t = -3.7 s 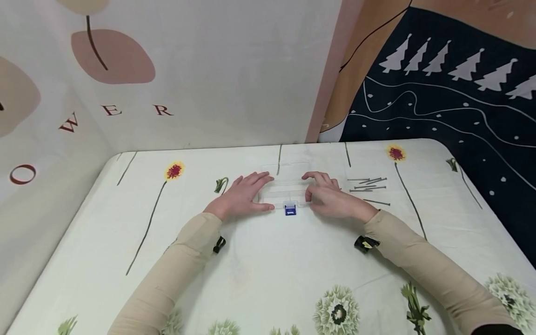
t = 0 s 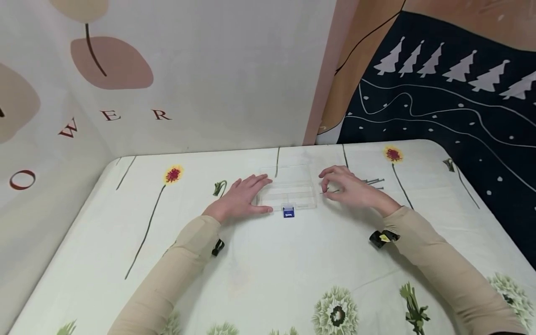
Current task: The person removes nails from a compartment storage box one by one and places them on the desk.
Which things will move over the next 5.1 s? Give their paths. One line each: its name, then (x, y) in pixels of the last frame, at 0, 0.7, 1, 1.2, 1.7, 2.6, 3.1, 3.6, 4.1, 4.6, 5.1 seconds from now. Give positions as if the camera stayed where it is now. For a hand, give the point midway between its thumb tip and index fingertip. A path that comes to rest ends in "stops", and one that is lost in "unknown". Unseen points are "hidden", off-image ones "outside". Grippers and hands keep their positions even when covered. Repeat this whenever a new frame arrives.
right hand: (318, 194) (326, 189) (326, 187) (328, 185) (321, 184) (298, 205) (300, 208) (301, 211) (301, 207) (302, 205) (321, 195)

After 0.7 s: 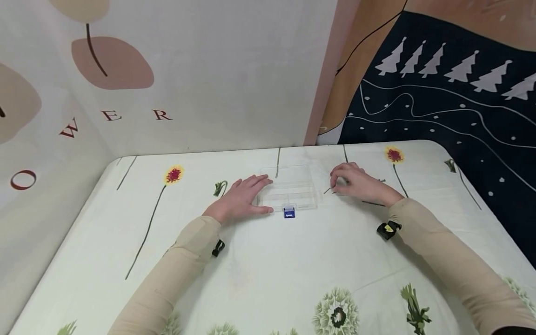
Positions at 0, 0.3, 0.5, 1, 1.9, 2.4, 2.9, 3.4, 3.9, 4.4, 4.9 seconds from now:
right hand: (326, 189) (327, 187) (328, 185) (321, 184) (299, 205) (301, 208) (301, 211) (301, 208) (303, 205) (322, 195) (330, 193)

